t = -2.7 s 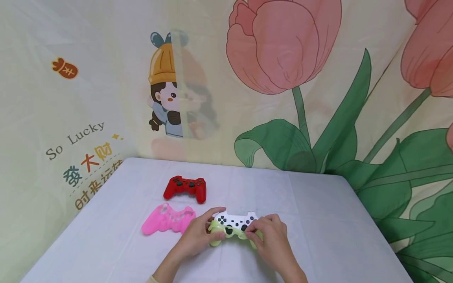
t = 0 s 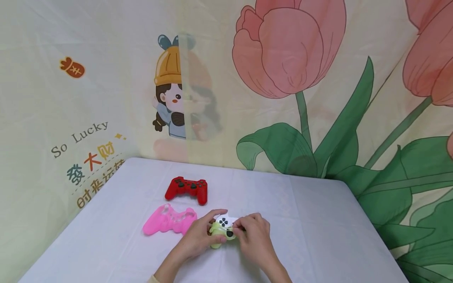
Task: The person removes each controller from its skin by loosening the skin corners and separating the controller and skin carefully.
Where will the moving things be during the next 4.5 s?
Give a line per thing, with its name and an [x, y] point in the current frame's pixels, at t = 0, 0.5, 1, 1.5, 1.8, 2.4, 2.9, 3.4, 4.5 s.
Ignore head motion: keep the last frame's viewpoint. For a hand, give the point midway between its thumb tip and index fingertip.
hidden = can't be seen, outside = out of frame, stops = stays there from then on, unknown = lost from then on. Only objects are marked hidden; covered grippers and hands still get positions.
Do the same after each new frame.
white game controller: [231, 224] [234, 224] [235, 225] [235, 224] [234, 224] [238, 225] [238, 226] [240, 215] [242, 214]
light green silicone controller skin: [222, 233] [221, 235] [220, 236] [222, 235] [230, 234] [238, 234] [238, 234] [240, 223] [241, 222]
right hand: [231, 232] [231, 238] [231, 243] [231, 237] [232, 233] [249, 230] [251, 232] [256, 225] [255, 228]

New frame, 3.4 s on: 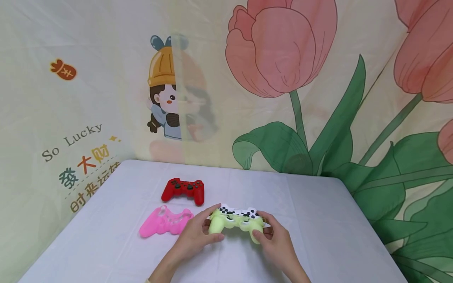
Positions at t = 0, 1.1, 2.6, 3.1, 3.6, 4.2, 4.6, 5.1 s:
white game controller: [237, 215] [238, 214] [239, 214] [237, 218] [237, 221] stops
light green silicone controller skin: [237, 222] [238, 221] [238, 227] [237, 226] [237, 230] stops
left hand: [221, 222] [220, 224] [218, 227] [217, 229] [217, 233] stops
right hand: [252, 224] [252, 227] [251, 232] [252, 227] [254, 235] [255, 240] [255, 239] [253, 235]

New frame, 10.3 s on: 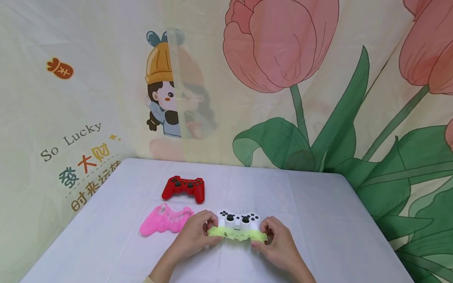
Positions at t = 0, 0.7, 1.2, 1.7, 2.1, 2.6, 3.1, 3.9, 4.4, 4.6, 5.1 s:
white game controller: [238, 221] [238, 219] [238, 216] [239, 217] [240, 216] [241, 215] [242, 214] [242, 212] [246, 207] stops
left hand: [217, 235] [215, 233] [215, 230] [215, 230] [216, 232] [216, 231] [217, 232] [217, 231] [218, 233] [218, 231] [218, 224]
right hand: [256, 241] [254, 240] [255, 234] [256, 236] [257, 236] [258, 235] [259, 234] [262, 233] [260, 234] [259, 234] [259, 229]

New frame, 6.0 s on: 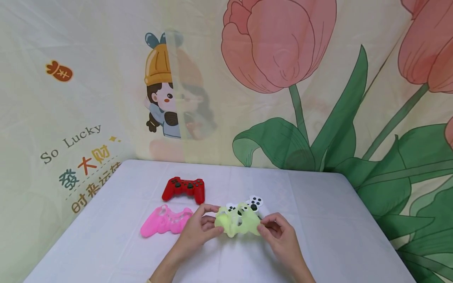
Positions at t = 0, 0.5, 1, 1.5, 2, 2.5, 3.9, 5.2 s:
left hand: [219, 220] [216, 216] [215, 217] [213, 214] [214, 214] [211, 217] [213, 215] [220, 215]

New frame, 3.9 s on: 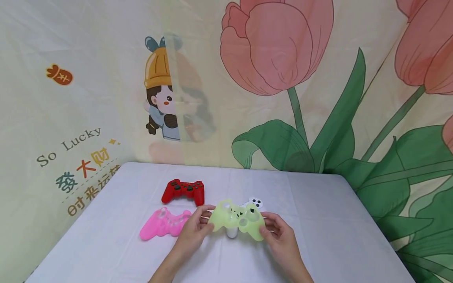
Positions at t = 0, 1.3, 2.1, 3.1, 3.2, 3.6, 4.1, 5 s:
light green silicone controller skin: [238, 219] [241, 222] [288, 217] [310, 234] stops
left hand: [213, 217] [219, 217] [267, 215] [285, 229] [280, 226] [240, 209] [227, 216] [235, 213]
right hand: [258, 223] [261, 220] [309, 215] [329, 228] [327, 223] [290, 210] [263, 208] [260, 205]

